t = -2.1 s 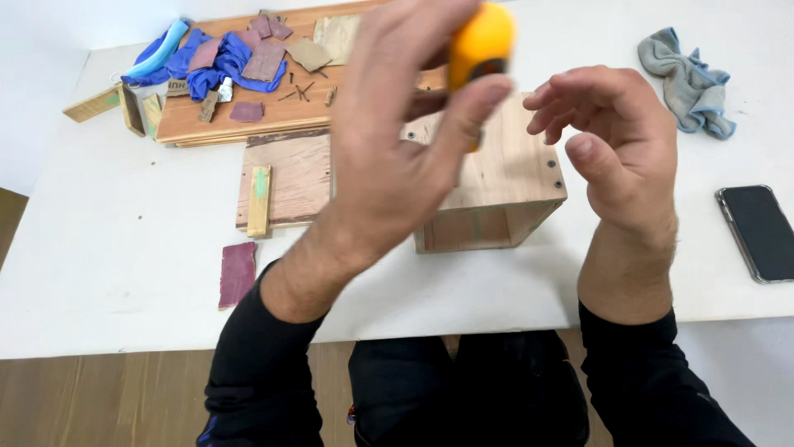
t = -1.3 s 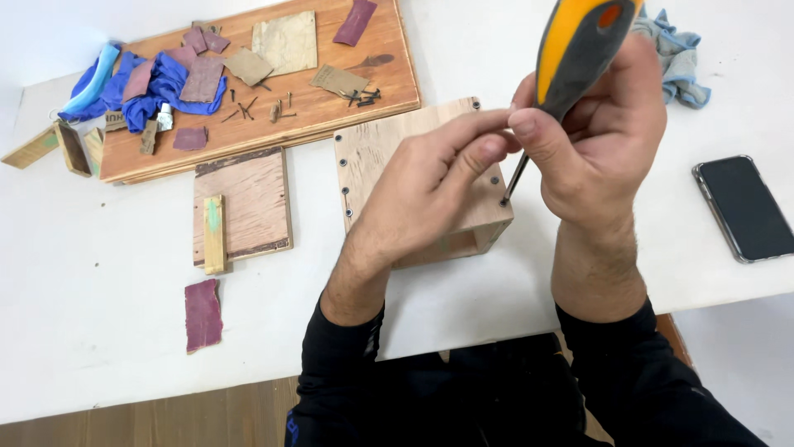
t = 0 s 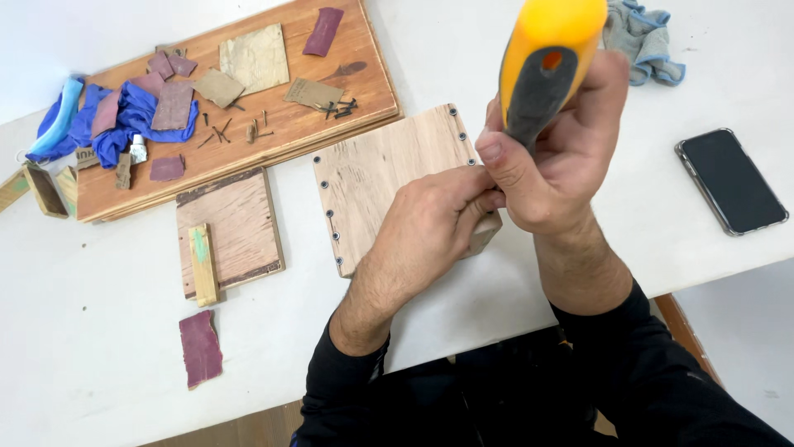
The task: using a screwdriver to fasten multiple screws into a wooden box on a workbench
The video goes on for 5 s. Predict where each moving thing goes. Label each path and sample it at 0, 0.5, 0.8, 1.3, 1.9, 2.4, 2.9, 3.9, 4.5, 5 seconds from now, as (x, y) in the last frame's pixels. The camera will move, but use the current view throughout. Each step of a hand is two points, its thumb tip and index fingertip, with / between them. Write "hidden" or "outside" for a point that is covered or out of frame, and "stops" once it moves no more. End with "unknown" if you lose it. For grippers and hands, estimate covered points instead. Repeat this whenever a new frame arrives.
yellow and black screwdriver: (540, 89) (542, 93) (540, 92) (548, 101) (559, 95) (545, 99) (535, 96) (560, 96) (552, 73) (553, 73)
left hand: (502, 198)/(499, 203) (503, 198)/(498, 200) (507, 199)/(499, 202) (516, 202)/(491, 197) (511, 204)/(501, 198) (514, 206)/(491, 198) (507, 202)/(498, 190) (517, 208)/(503, 185) (521, 210)/(492, 207) (512, 202)/(497, 194)
right hand: (492, 134)/(556, 90) (492, 136)/(548, 86) (499, 137)/(527, 94) (566, 132)/(518, 53) (523, 166)/(607, 44) (561, 131)/(536, 91) (572, 120)/(530, 15) (571, 127)/(518, 151) (503, 123)/(542, 56) (584, 103)/(527, 14)

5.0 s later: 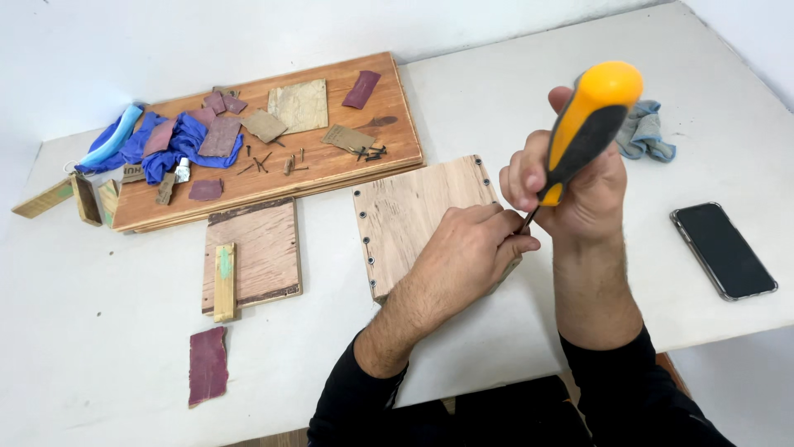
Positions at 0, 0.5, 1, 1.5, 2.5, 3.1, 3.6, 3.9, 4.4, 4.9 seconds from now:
yellow and black screwdriver: (581, 137) (569, 133) (574, 128) (585, 130) (561, 136) (578, 143) (594, 141) (579, 142) (595, 136) (590, 144)
left hand: (536, 241)/(522, 235) (535, 242)/(509, 243) (546, 237)/(524, 233) (539, 235)/(521, 236) (539, 233)/(520, 237) (545, 242)/(525, 236) (545, 245)/(522, 235) (539, 241)/(522, 238) (545, 249)/(516, 237) (542, 248)/(506, 240)
right hand: (605, 161)/(561, 93) (528, 163)/(571, 112) (590, 171)/(564, 88) (537, 172)/(580, 117) (559, 197)/(557, 112) (586, 185)/(570, 105) (589, 183)/(577, 100) (563, 200)/(563, 119) (590, 178)/(576, 104) (565, 200)/(578, 115)

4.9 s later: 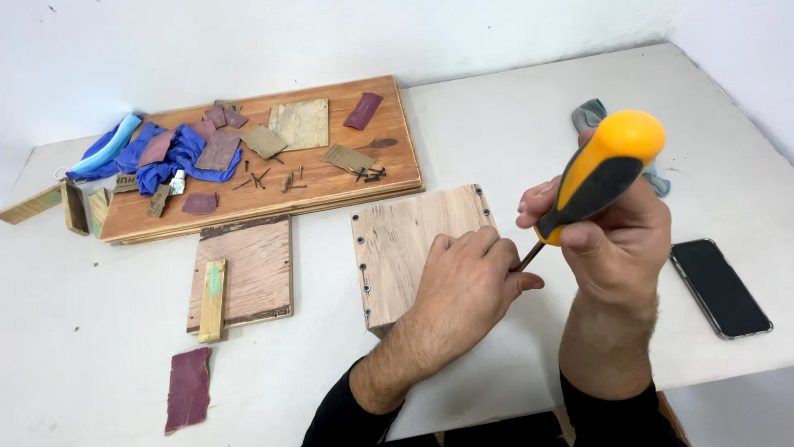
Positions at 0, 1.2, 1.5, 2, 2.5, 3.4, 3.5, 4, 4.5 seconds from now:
yellow and black screwdriver: (593, 184) (633, 190) (611, 187) (606, 188) (608, 201) (631, 165) (631, 169) (626, 178) (640, 199)
left hand: (541, 280)/(504, 271) (535, 290)/(532, 263) (531, 280)/(526, 268) (538, 287)/(519, 261) (535, 276)/(506, 271) (539, 276)/(502, 268) (536, 289)/(517, 266) (528, 269)/(503, 271) (544, 278)/(508, 273)
right hand: (568, 238)/(581, 153) (558, 231)/(564, 141) (583, 239)/(622, 121) (575, 228)/(562, 150) (567, 223)/(593, 131) (555, 194)/(589, 128) (562, 194)/(584, 135) (540, 233)/(569, 136) (561, 238)/(613, 133)

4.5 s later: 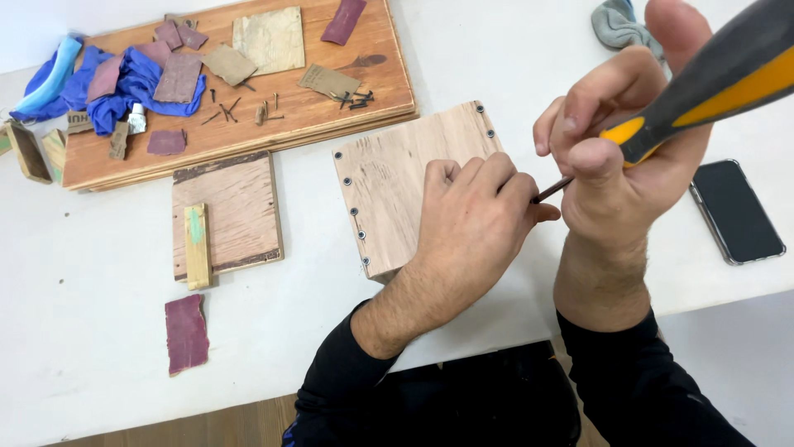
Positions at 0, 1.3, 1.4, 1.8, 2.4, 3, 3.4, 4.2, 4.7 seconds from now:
yellow and black screwdriver: (701, 99) (684, 140) (682, 138) (663, 134) (646, 130) (452, 121) (427, 119) (412, 159) (405, 166)
wooden box: (428, 189) (428, 189) (428, 189) (428, 189) (428, 189) (458, 190) (454, 198) stops
left hand: (556, 207)/(516, 204) (420, 165)/(407, 157) (348, 116)/(353, 117) (357, 83)/(344, 110) (306, 102)/(325, 104) (362, 194)/(349, 141) (357, 187)/(389, 209) (409, 259)/(404, 257) (412, 264)/(419, 244)
right hand: (590, 158)/(672, 8) (742, 104)/(704, 56) (740, 104)/(706, 37) (702, 100)/(669, 66) (710, 156)/(610, 101) (422, 181)/(420, 129) (400, 168)/(405, 131) (387, 228)/(396, 177) (391, 208)/(382, 184)

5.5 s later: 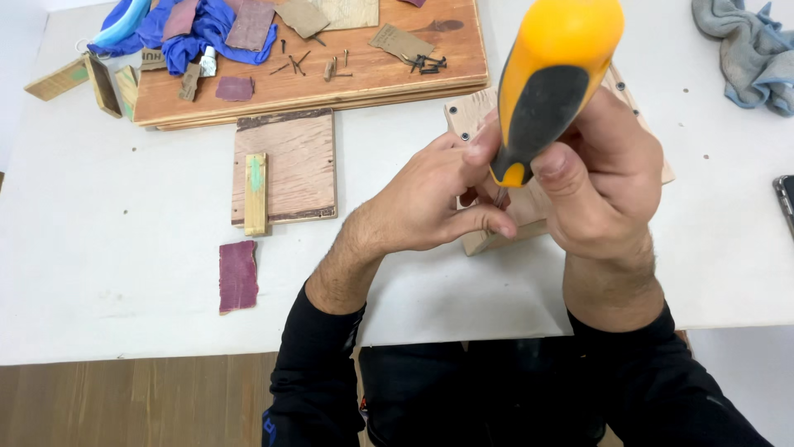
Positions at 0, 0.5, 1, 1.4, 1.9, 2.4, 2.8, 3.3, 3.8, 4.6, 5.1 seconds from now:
yellow and black screwdriver: (543, 106) (557, 97) (538, 93) (574, 110) (546, 105) (552, 99) (612, 98) (597, 86) (617, 105) (624, 93) (624, 82)
left hand: (513, 241)/(513, 177) (511, 211)/(500, 209) (510, 220)/(520, 162) (525, 217)/(497, 214) (516, 221)/(512, 209) (524, 216)/(513, 213) (511, 206)/(517, 221) (517, 204)/(510, 217) (510, 243)/(497, 218) (504, 208)/(501, 219) (416, 66)/(416, 61)
right hand: (547, 149)/(511, 114) (559, 159)/(520, 120) (528, 158)/(530, 91) (514, 198)/(546, 54) (545, 180)/(511, 140) (556, 171)/(523, 98) (523, 177)/(557, 38) (515, 169)/(535, 50) (524, 180)/(528, 61) (576, 187)/(549, 88) (600, 173)/(595, 132)

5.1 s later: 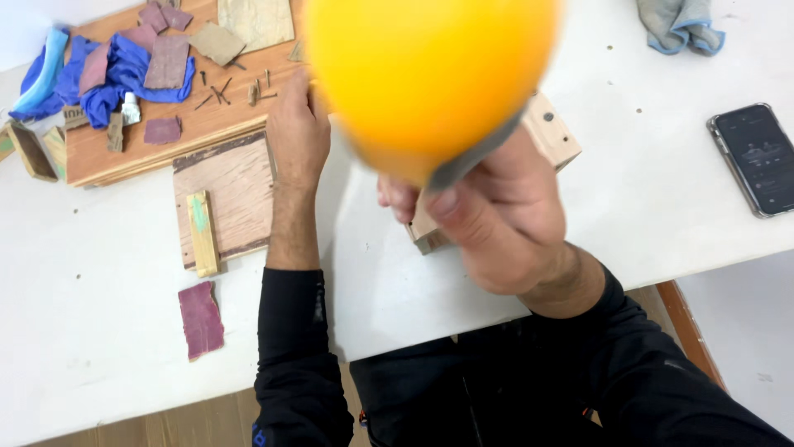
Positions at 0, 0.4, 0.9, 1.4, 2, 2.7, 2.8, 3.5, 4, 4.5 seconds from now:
yellow and black screwdriver: (432, 93) (289, 182) (259, 179) (488, 50) (454, 39) (418, 60) (406, 57) (426, 61) (431, 59) (443, 56)
wooden box: (478, 155) (478, 155) (478, 155) (440, 167) (395, 123) (382, 119) stops
left hand: (319, 80)/(319, 75) (371, 58)/(371, 49) (382, 77)/(398, 64) (370, 190)/(378, 139) (346, 178)/(313, 124) (412, 163)/(406, 170) (409, 159)/(400, 172) (410, 160)/(396, 167) (409, 158)/(409, 158) (411, 159)/(411, 163)
right hand: (437, 185)/(419, 147) (423, 187)/(384, 103) (395, 192)/(361, 118) (466, 118)/(422, 72) (426, 81)/(432, 41) (386, 100)/(420, 78) (378, 103)/(417, 77) (382, 104)/(396, 70) (397, 97)/(384, 61) (383, 118)/(402, 57)

